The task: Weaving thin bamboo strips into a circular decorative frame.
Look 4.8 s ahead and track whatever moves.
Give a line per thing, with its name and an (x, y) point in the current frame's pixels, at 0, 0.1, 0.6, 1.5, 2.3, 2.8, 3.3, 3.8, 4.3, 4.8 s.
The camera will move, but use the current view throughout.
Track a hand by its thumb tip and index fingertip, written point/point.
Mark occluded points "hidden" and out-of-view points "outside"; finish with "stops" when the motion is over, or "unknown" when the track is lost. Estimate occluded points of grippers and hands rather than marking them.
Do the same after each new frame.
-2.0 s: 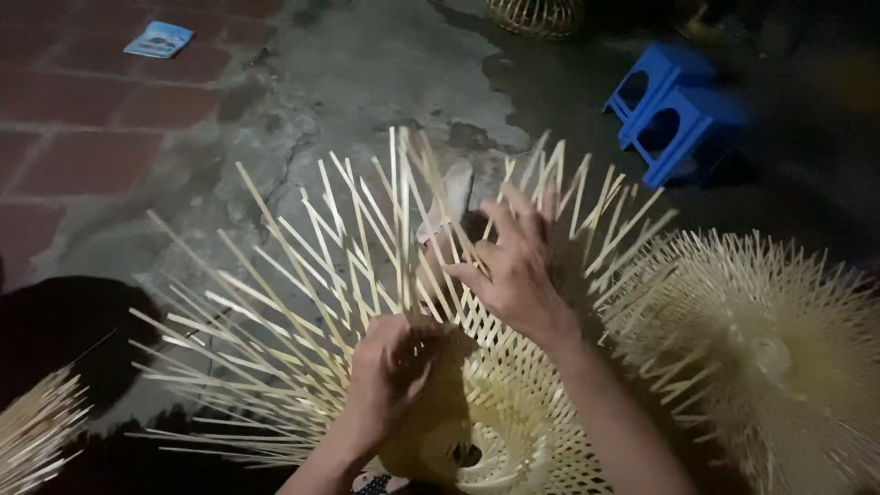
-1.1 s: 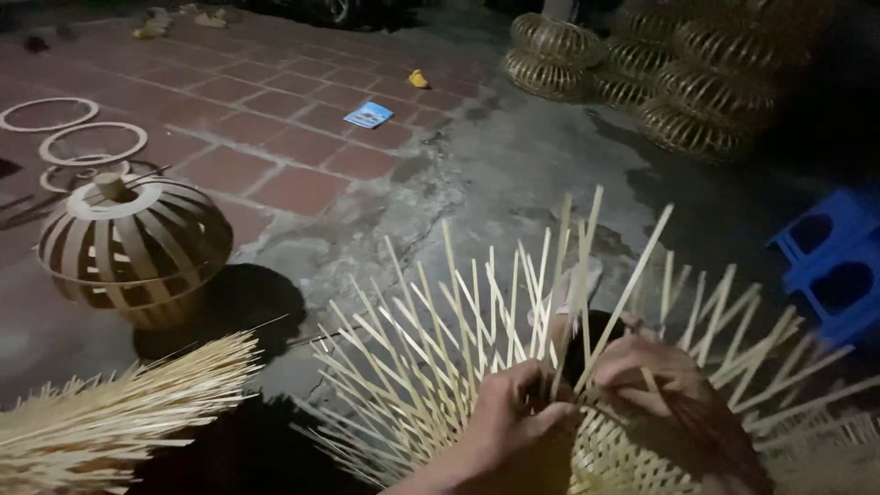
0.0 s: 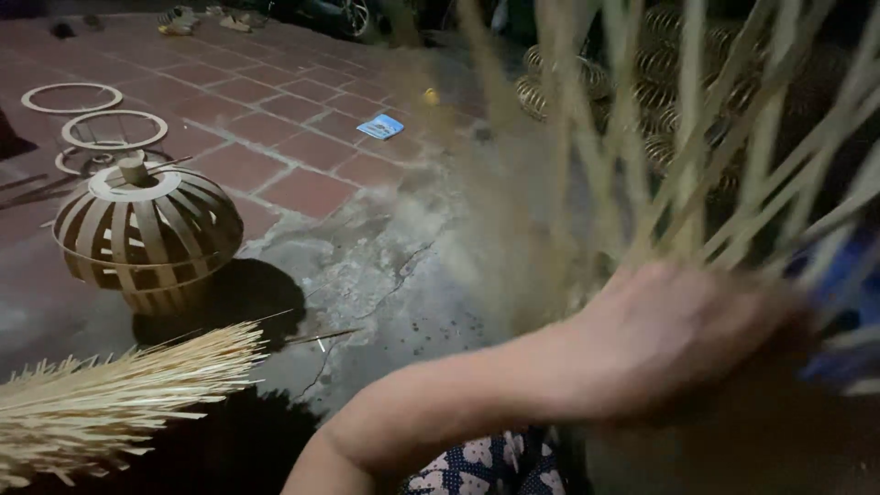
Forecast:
partly woven bamboo frame with long loose strips: (674, 330) (591, 356) (497, 451) (513, 463) (506, 469) (508, 465) (505, 476) (526, 475) (509, 473) (499, 464)
left hand: (735, 338)/(745, 319) (650, 372)/(646, 364) (551, 426)/(540, 417) (549, 435)/(556, 427) (556, 447)/(558, 427) (557, 455)/(576, 444) (580, 453)/(574, 444) (558, 467)/(585, 448) (569, 473)/(590, 453) (570, 439)/(572, 423)

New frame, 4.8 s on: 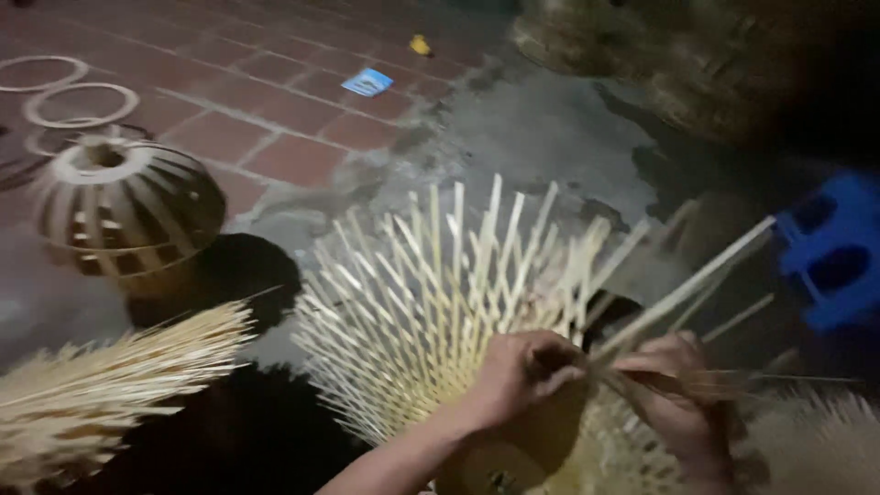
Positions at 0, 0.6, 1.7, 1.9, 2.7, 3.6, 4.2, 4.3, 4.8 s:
partly woven bamboo frame with long loose strips: (509, 406) (540, 407) (537, 408) (537, 415) (547, 419) (546, 428) (544, 420) (552, 421) (550, 423)
left hand: (581, 381)/(583, 366) (558, 386)/(570, 368) (551, 371)/(544, 357) (567, 390)/(561, 366) (583, 394)/(588, 378) (583, 393)/(579, 376) (557, 362)/(579, 384) (569, 380)/(580, 386) (579, 377)/(574, 364)
right hand: (619, 373)/(627, 367) (615, 359)/(623, 343) (627, 347)/(641, 325) (632, 354)/(634, 330) (632, 362)/(642, 358) (632, 387)/(637, 386) (633, 355)/(635, 351) (636, 361)/(631, 344) (629, 369)/(634, 348)

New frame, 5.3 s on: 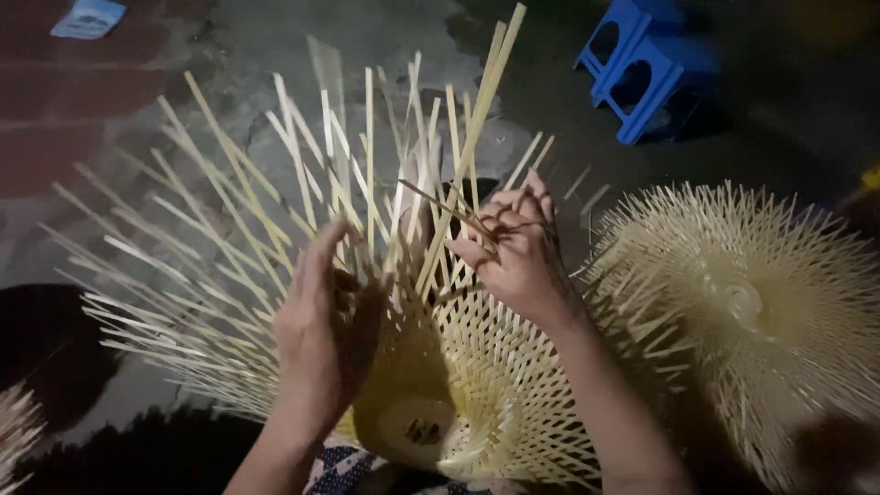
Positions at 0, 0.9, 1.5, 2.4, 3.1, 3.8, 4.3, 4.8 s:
partly woven bamboo frame with long loose strips: (410, 351) (403, 354) (417, 331) (422, 351) (419, 351) (420, 354) (425, 352) (418, 356)
left hand: (397, 283)/(356, 231) (436, 315)/(426, 295) (453, 296)/(456, 288) (437, 317)/(441, 300) (449, 309)/(450, 303) (448, 320)/(453, 297) (454, 320)/(460, 302) (429, 296)/(422, 288)
right hand: (450, 245)/(480, 248) (470, 244)/(480, 237) (471, 256)/(474, 250) (475, 257)/(479, 246) (444, 267)/(447, 255) (460, 239)/(478, 215) (440, 265)/(456, 249) (452, 275)/(465, 261)

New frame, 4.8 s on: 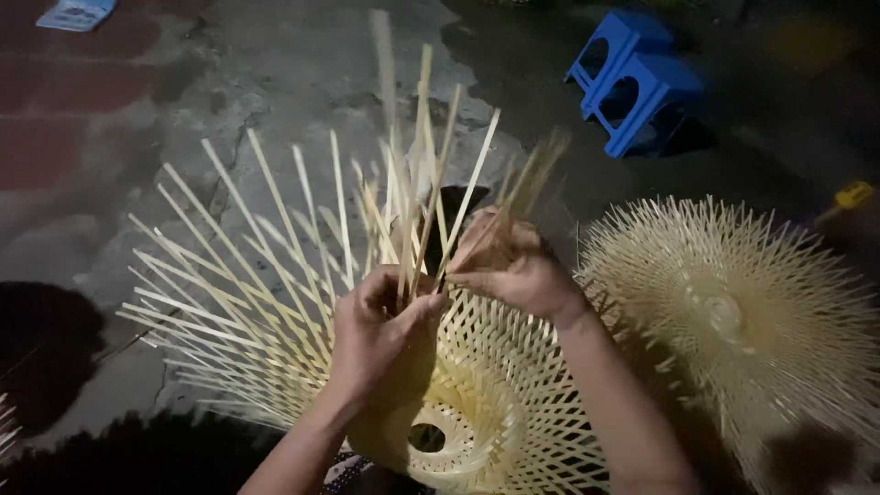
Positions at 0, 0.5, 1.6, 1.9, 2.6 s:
partly woven bamboo frame with long loose strips: (419, 360) (426, 357) (394, 318) (389, 337) (388, 352)
left hand: (430, 302)/(424, 293) (426, 310)/(417, 285) (423, 263)/(415, 252) (416, 289)/(408, 265) (436, 317)/(426, 308)
right hand: (457, 282)/(469, 268) (464, 249)/(480, 255) (509, 242)/(509, 258) (480, 248)/(486, 269) (478, 265)/(519, 222)

